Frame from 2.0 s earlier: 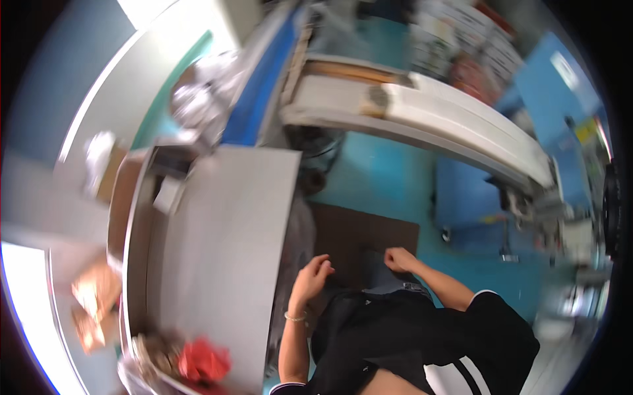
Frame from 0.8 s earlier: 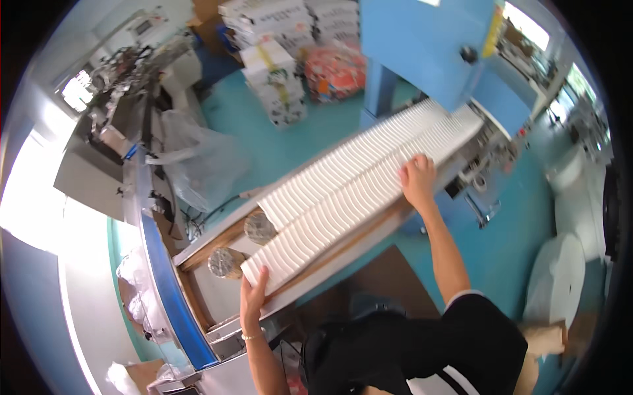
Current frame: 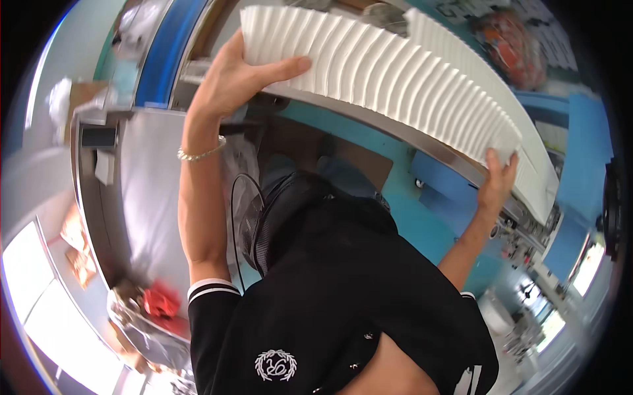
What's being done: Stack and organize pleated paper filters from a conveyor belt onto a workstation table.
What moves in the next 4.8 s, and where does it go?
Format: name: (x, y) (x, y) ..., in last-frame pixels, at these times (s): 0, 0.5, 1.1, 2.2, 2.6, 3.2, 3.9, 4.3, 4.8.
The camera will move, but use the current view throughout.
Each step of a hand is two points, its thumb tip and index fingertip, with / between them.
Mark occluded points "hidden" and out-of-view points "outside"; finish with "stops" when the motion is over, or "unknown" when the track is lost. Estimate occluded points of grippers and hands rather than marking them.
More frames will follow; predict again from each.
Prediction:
long row of white folded paper filters: (391, 74) (148, 203) (149, 240) (141, 226) (140, 227) (135, 236) (138, 228) (156, 209) (168, 211)
tape-wrapped cylindrical weight: (300, 18) (300, 18) (300, 18) (448, 103) (504, 157) hidden hidden hidden hidden
left hand: (300, 62)/(281, 41) (161, 277)/(154, 271) (197, 275)/(202, 271) (165, 245)/(172, 236) (166, 245)/(175, 235) (145, 270)/(150, 261) (105, 193)/(93, 202) (114, 196)/(110, 213) (161, 262)/(178, 284)
right hand: (489, 144)/(502, 138) (162, 152)/(161, 93) (121, 208)/(106, 203) (419, 100)/(451, 89) (364, 121)/(379, 108) (181, 247)/(205, 222) (183, 235)/(202, 224) (181, 196)/(193, 194) (171, 124)/(171, 101)

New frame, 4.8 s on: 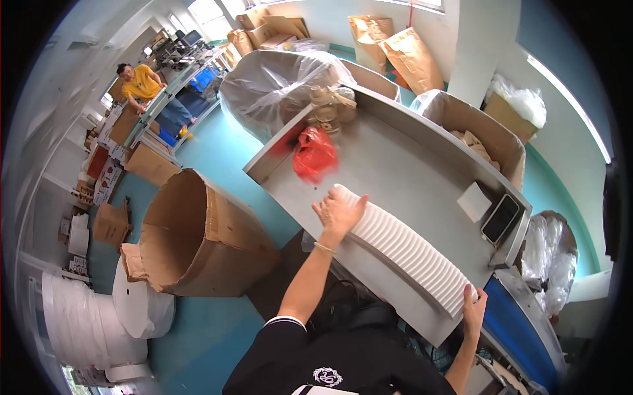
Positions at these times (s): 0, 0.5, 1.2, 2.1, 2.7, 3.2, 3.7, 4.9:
small white paper stack: hidden hidden (505, 306) (559, 332) (559, 332) (559, 332) (559, 332) hidden
small white paper stack: hidden hidden hidden (487, 299) (521, 326) (521, 326) (521, 326) hidden
left hand: (365, 198)/(330, 192) (348, 191)/(324, 176) (351, 197)/(333, 177) (359, 200)/(338, 180) (361, 203)/(341, 182) (364, 205)/(343, 184) (366, 206)/(344, 186) (375, 215)/(354, 189)
right hand: (464, 290)/(478, 290) (468, 296)/(461, 290) (463, 305)/(459, 299) (478, 302)/(473, 297) (470, 288)/(465, 289) (465, 283)/(462, 283) (462, 283)/(459, 283) (471, 297)/(466, 291)

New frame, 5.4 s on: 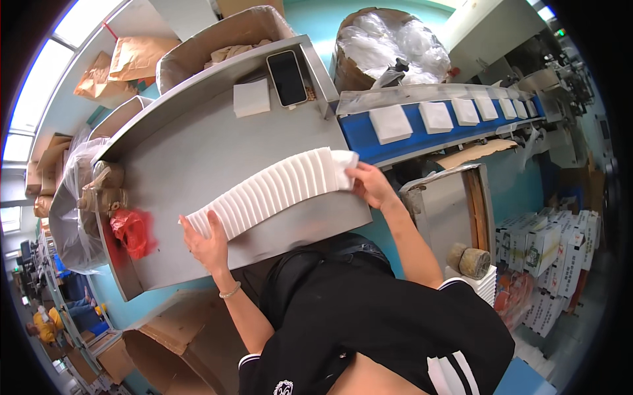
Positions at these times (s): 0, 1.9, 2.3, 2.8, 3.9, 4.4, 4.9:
long row of white folded paper filters: (262, 192) (272, 187) (266, 163) (264, 168) (271, 192) (277, 188) hidden
left hand: (211, 213)/(180, 218) (222, 208)/(188, 214) (232, 203)/(199, 206) (238, 202)/(206, 202) (228, 207)/(191, 206) unknown
right hand: (347, 168)/(341, 163) (346, 154)/(338, 159) (319, 114)/(326, 114) (273, 88)/(302, 71) (332, 147)/(330, 151) (349, 156)/(348, 153) (353, 151)/(346, 152)

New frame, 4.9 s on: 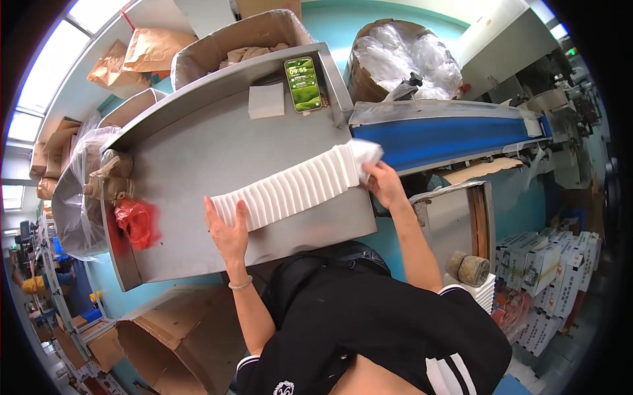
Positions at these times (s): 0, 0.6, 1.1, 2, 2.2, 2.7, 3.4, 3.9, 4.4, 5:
long row of white folded paper filters: hidden hidden (285, 192) (287, 190) (286, 190) (288, 187) (297, 183) (295, 184) (293, 179) (298, 178)
small white paper stack: (366, 158) (509, 123) (509, 123) (509, 123) (509, 123) (509, 123) hidden hidden hidden hidden
small white paper stack: hidden (358, 174) (481, 125) (481, 125) (481, 125) (481, 125) (481, 125) hidden hidden hidden
small white paper stack: hidden hidden hidden hidden (354, 172) (499, 126) (499, 126) (499, 126) (499, 126) hidden
small white paper stack: hidden hidden hidden hidden hidden (356, 173) (434, 130) stops
right hand: (364, 160)/(356, 161) (359, 166)/(351, 167) (347, 169)/(341, 170) (341, 167)/(338, 170) (353, 173)/(349, 172) (358, 167)/(352, 169) (357, 160)/(352, 162) (367, 165)/(362, 161) (347, 164)/(339, 165) (353, 155)/(342, 163)

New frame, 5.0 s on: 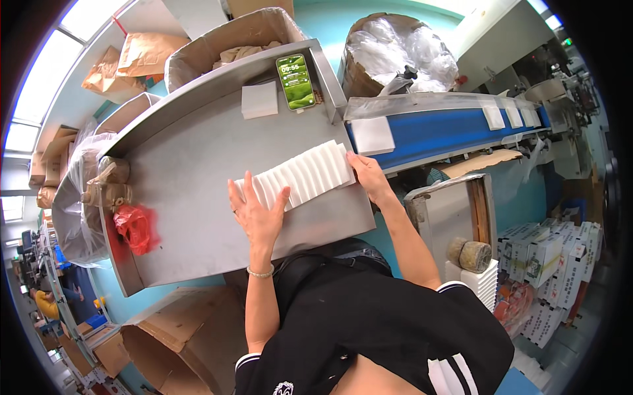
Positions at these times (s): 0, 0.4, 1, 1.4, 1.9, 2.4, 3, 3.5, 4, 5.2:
long row of white folded paper filters: (295, 177) (295, 176) (296, 178) (298, 176) (299, 176) (304, 176) (295, 176) (304, 174) (308, 172) (316, 171)
right hand: (350, 151)/(340, 160) (339, 155)/(335, 163) (346, 163)/(340, 166) (337, 164)/(331, 167) (335, 166)/(334, 165) (361, 154)/(355, 156) (344, 157)/(340, 162) (335, 165)/(333, 163) (336, 161)/(335, 162) (342, 165)/(334, 170)

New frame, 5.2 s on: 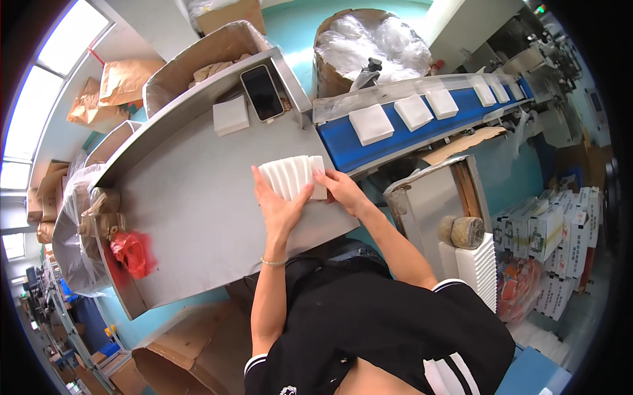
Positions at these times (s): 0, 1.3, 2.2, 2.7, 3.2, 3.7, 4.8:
long row of white folded paper filters: (292, 178) (297, 175) (293, 175) (303, 169) (300, 175) hidden hidden
small white paper stack: hidden hidden (323, 165) (366, 127) (366, 127) hidden hidden
left hand: (310, 186)/(253, 168) (297, 183)/(268, 168) (308, 182)/(286, 169) (314, 184)/(292, 166) (306, 207)/(297, 182) outside (237, 315)/(238, 315)
right hand: (316, 168)/(310, 174) (305, 165)/(306, 167) (327, 168)/(323, 168) (307, 172)/(300, 178) (305, 168)/(303, 172) (366, 287)/(363, 279) (346, 300)/(346, 295)

